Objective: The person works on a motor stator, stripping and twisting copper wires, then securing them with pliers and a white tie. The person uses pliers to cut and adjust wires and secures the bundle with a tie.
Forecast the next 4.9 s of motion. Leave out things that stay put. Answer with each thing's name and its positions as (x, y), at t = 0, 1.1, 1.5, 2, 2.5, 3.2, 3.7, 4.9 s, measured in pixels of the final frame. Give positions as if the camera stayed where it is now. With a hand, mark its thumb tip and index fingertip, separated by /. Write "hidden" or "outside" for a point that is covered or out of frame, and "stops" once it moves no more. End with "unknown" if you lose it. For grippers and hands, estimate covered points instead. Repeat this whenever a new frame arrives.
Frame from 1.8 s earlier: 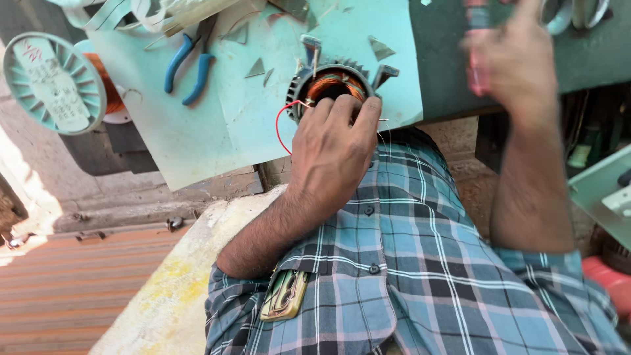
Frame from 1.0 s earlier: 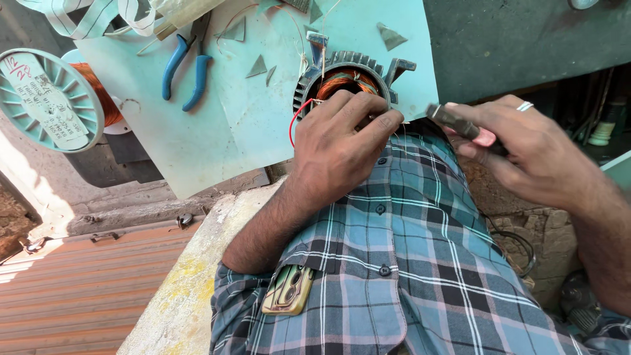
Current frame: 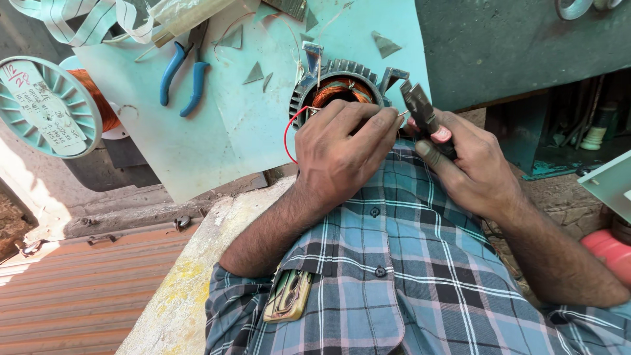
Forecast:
red and black handled pliers: (430, 122) (478, 130) (468, 111) (463, 141) (462, 108) (486, 110) (457, 108) (457, 109)
left hand: (394, 125)/(392, 112) (379, 130)/(389, 114) (387, 129)/(389, 113) (381, 126)/(389, 113) (387, 124)/(384, 111) (389, 124)/(389, 110) (385, 122)/(387, 105) (383, 117)/(386, 104)
right hand: (419, 149)/(416, 116) (479, 161)/(461, 153) (477, 121)/(466, 70) (479, 159)/(446, 160) (474, 120)/(464, 66) (491, 130)/(473, 100) (470, 114)/(456, 63) (476, 124)/(458, 85)

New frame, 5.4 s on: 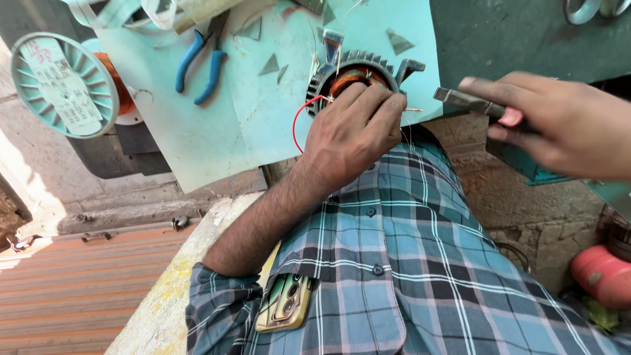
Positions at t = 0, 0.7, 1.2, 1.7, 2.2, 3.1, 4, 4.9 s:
red and black handled pliers: (493, 110) (471, 120) (480, 99) (468, 126) (466, 115) (427, 107) (425, 110) (422, 112)
left hand: (393, 109)/(399, 96) (396, 116)/(402, 96) (392, 108)/(396, 97) (393, 118)/(400, 97) (402, 113)/(405, 99) (411, 103)/(410, 89) (410, 108)/(409, 94) (407, 104)/(407, 88)
right hand: (491, 135)/(463, 93) (484, 141)/(467, 122) (504, 110)/(478, 65) (467, 144)/(458, 140) (459, 145)/(449, 129) (413, 136)/(415, 95) (418, 120)/(424, 97) (406, 136)/(422, 85)

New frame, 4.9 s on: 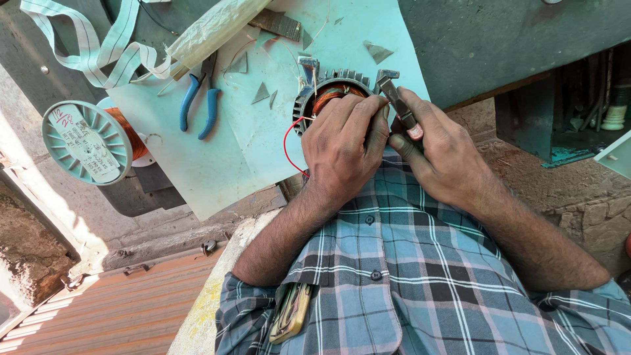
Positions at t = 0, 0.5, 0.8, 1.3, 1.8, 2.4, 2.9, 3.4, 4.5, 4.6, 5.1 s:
red and black handled pliers: (405, 116) (406, 115) (436, 97) (442, 100) (459, 126) (442, 96) (455, 123) (440, 94) (439, 103) (440, 106) (444, 111)
right hand: (394, 142)/(401, 91) (396, 133)/(397, 103) (418, 104)/(429, 74) (454, 105)/(438, 70) (456, 144)/(429, 142) (480, 82)/(441, 56) (462, 139)/(431, 140) (473, 78)/(441, 52) (451, 104)/(437, 68) (451, 111)/(448, 83) (455, 120)/(465, 99)

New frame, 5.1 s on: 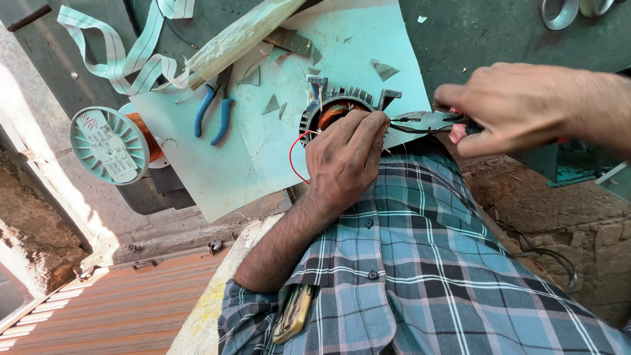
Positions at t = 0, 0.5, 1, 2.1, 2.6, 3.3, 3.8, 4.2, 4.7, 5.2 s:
red and black handled pliers: (449, 123) (447, 121) (509, 70) (452, 122) (462, 113) (452, 126) (455, 107) (413, 131) (435, 115) (463, 114)
right hand: (459, 133)/(470, 112) (448, 150)/(442, 137) (506, 111)/(478, 64) (458, 128)/(469, 106) (453, 142)/(428, 109) (464, 145)/(452, 123) (453, 132)/(443, 99) (406, 156)/(404, 141) (420, 144)/(416, 134) (444, 128)/(430, 119)

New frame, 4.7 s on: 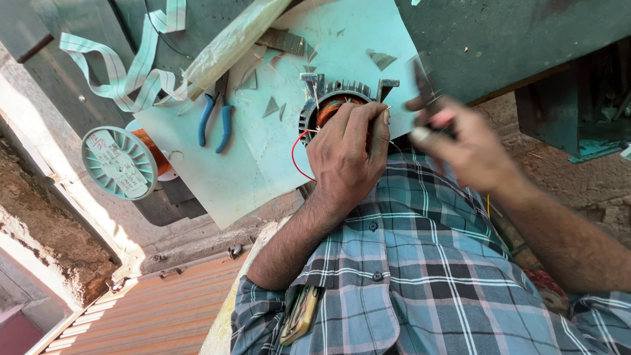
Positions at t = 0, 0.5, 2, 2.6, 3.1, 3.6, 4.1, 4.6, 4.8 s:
red and black handled pliers: (434, 106) (462, 103) (402, 124) (441, 101) (446, 107) (445, 105) (456, 110) (446, 105) (462, 115)
right hand: (420, 138)/(416, 127) (443, 119)/(429, 111) (396, 150)/(401, 136) (421, 124)/(422, 114) (459, 119)/(443, 78) (464, 107)/(447, 71) (471, 131)/(468, 96) (458, 106)/(459, 74) (456, 131)/(481, 131)

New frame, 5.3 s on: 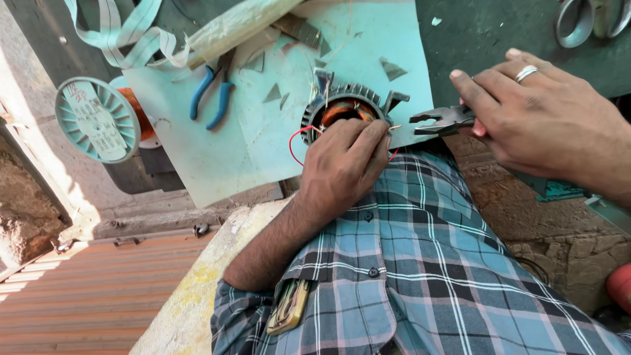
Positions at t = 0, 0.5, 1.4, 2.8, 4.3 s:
red and black handled pliers: (463, 118) (459, 138) (502, 73) stops
motor stator with copper windings: (345, 121) (346, 124) (365, 138) (351, 143) (368, 156)
left hand: (387, 141)/(384, 127) (386, 137)/(385, 130) (315, 133)/(311, 114) (355, 119)/(358, 110) (355, 145)/(369, 127)
right hand: (477, 124)/(465, 76) (440, 158)/(458, 166) (419, 192)/(425, 170) (400, 155)/(396, 145) (407, 144)/(400, 134)

